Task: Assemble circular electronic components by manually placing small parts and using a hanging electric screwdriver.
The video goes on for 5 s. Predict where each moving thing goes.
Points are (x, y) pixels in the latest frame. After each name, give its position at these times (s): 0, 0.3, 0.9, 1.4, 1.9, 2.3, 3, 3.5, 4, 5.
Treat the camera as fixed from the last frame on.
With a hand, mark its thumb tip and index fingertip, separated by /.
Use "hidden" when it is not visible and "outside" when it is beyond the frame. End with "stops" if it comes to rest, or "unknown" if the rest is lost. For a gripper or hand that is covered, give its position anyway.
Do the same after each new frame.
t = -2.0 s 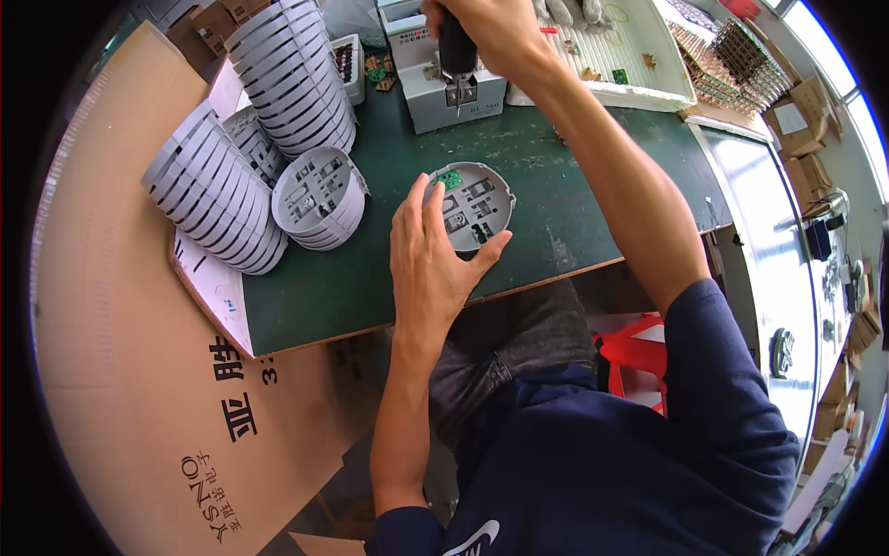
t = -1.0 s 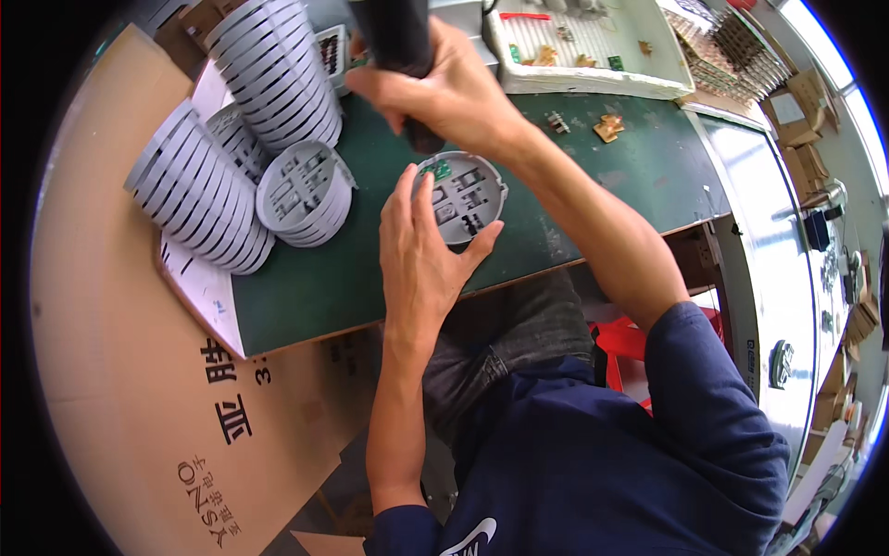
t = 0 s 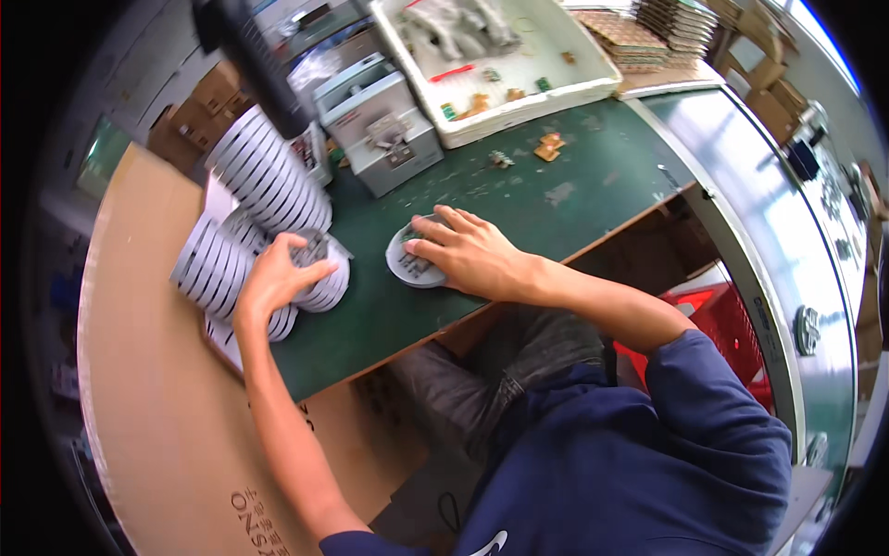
round gray housing with circuit board: (421, 254) (683, 128) (749, 216) stops
round gray plastic housing: (313, 259) (303, 254) (388, 244) (380, 266) (367, 388) outside hidden hidden hidden hidden
round gray plastic housing: hidden hidden (315, 264) (315, 264) (315, 264) (315, 264) (325, 256) (302, 290) (369, 290) (425, 241)
small green and tan circuit board: (500, 160) (500, 160) (500, 160) (496, 162) (508, 160) (517, 158) (514, 170) (509, 170) (502, 179) (472, 232)
left hand: (331, 266)/(297, 244) (324, 270)/(289, 229) (319, 239)/(403, 200) (314, 265)/(396, 220) (317, 396)/(368, 342) outside (362, 275)/(307, 257) (278, 301)/(298, 258) (306, 304)/(370, 253) (461, 249)/(450, 235)
right hand: (435, 275)/(411, 242) (696, 110)/(698, 108) (520, 164)/(518, 139) (509, 164)/(499, 150) (536, 154)/(526, 138) (531, 153)/(519, 139) (525, 172)/(509, 154) (522, 178)/(509, 146) (515, 187)/(498, 166) (481, 250)/(462, 220)

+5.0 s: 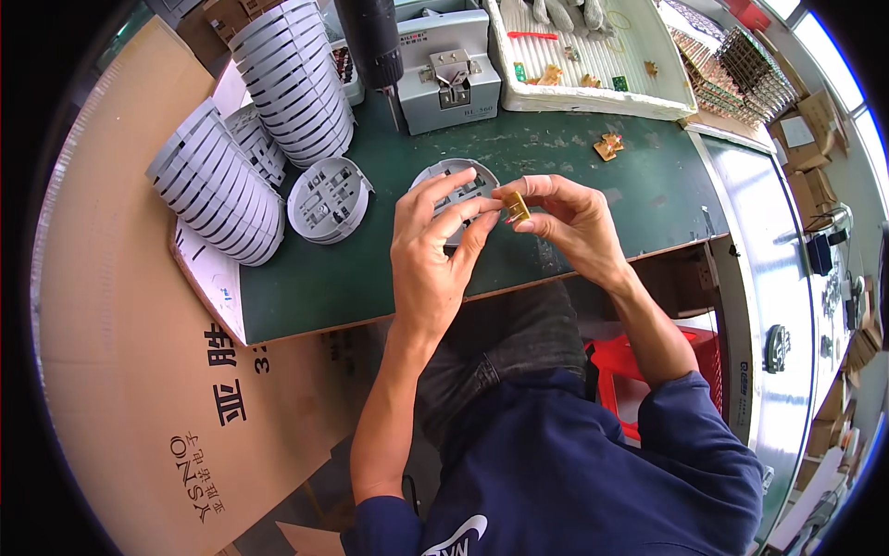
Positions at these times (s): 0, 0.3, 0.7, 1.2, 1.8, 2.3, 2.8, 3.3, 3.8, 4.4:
black electric screwdriver: (371, 39) (371, 39) (371, 39) (371, 39) (358, 35) (451, 20) (460, 64) (442, 75) (420, 83) (425, 51)
round gray plastic housing: (456, 199) (456, 199) (459, 209) (458, 203) (458, 202) (460, 202) (460, 202) (462, 201) (464, 202) (757, 244)
small green and tan circuit board: (517, 207) (496, 201) (442, 174) stops
left hand: (494, 221)/(487, 202) (486, 222)/(472, 203) (497, 231)/(420, 173) (497, 229)/(435, 180) (494, 229)/(429, 181) (498, 230)/(431, 182) (498, 228)/(430, 180) (495, 228)/(432, 178) (498, 229)/(432, 179) (457, 217)/(407, 170)
right hand: (515, 229)/(504, 190) (500, 225)/(484, 190) (458, 180)/(436, 160) (467, 183)/(455, 163) outside outside (405, 35)/(412, 27) (390, 58)/(405, 56) (369, 78)/(386, 71) (372, 46)/(387, 53)

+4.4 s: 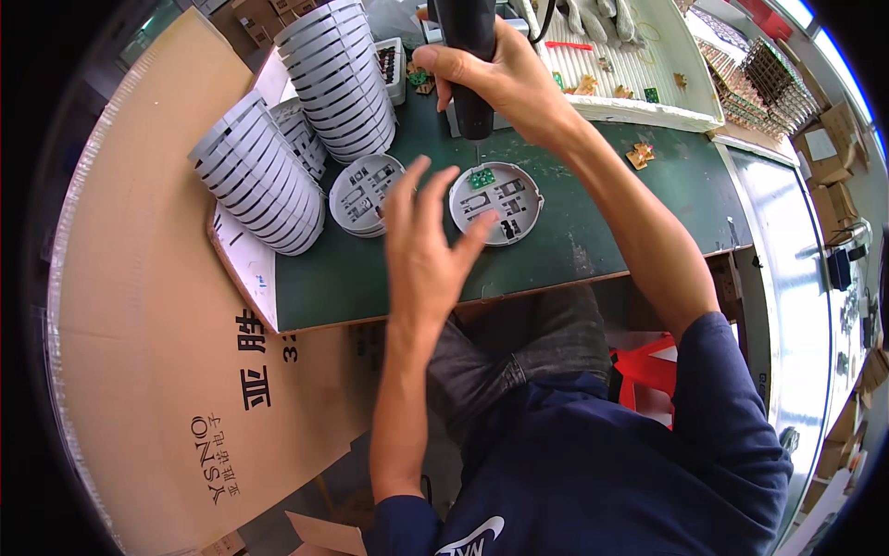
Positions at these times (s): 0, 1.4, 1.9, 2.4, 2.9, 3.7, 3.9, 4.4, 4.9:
black electric screwdriver: (469, 58) (399, 45) stops
round gray plastic housing: (365, 193) (463, 205) (459, 207) (458, 207) (461, 226) (464, 232) (452, 270) (339, 509) hidden
small green and tan circuit board: (638, 160) (638, 160) (636, 153) (579, 175) (562, 186) (583, 174) (588, 178) (591, 184) (578, 190)
left hand: (493, 219)/(446, 171) (388, 180)/(486, 166) (379, 181)/(485, 166) (383, 185)/(471, 169) (389, 200)/(475, 190) (395, 220)/(475, 197) (378, 275)/(465, 242) (329, 532)/(318, 505) (330, 518)/(347, 482)
right hand: (419, 51)/(430, 58) (672, 175)/(668, 144) (636, 167)/(638, 151) (578, 189)/(573, 167) (566, 192)/(560, 166) (586, 192)/(582, 166) (593, 191)/(589, 168) (610, 184)/(603, 163) (601, 191)/(596, 170)

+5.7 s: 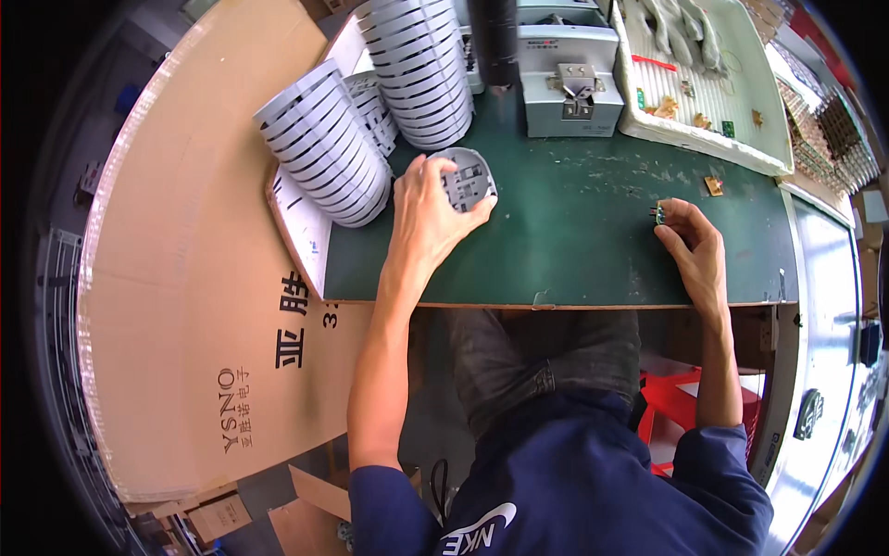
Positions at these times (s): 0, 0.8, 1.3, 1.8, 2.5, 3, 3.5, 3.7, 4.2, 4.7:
round gray plastic housing: (461, 181) (516, 217) (574, 210) stops
small green and tan circuit board: (658, 214) (656, 212) (643, 211) (616, 231) (619, 238) (608, 209) (594, 230) (595, 229) (571, 179) (570, 180)
left hand: (489, 202)/(446, 164) (456, 190)/(535, 184) (596, 242)/(572, 181) (620, 248)/(610, 215) (600, 252)/(601, 233) (576, 231)/(570, 208) (574, 235)/(575, 222) (577, 239)/(574, 219) (604, 248)/(546, 172) (599, 240)/(561, 181)
right hand: (660, 229)/(661, 207) (657, 228)/(660, 205) (643, 228)/(636, 199) (617, 251)/(610, 212) (622, 252)/(601, 226) (608, 231)/(598, 199) (594, 246)/(582, 215) (595, 246)/(583, 213) (579, 188)/(574, 161) (588, 177)/(583, 141)

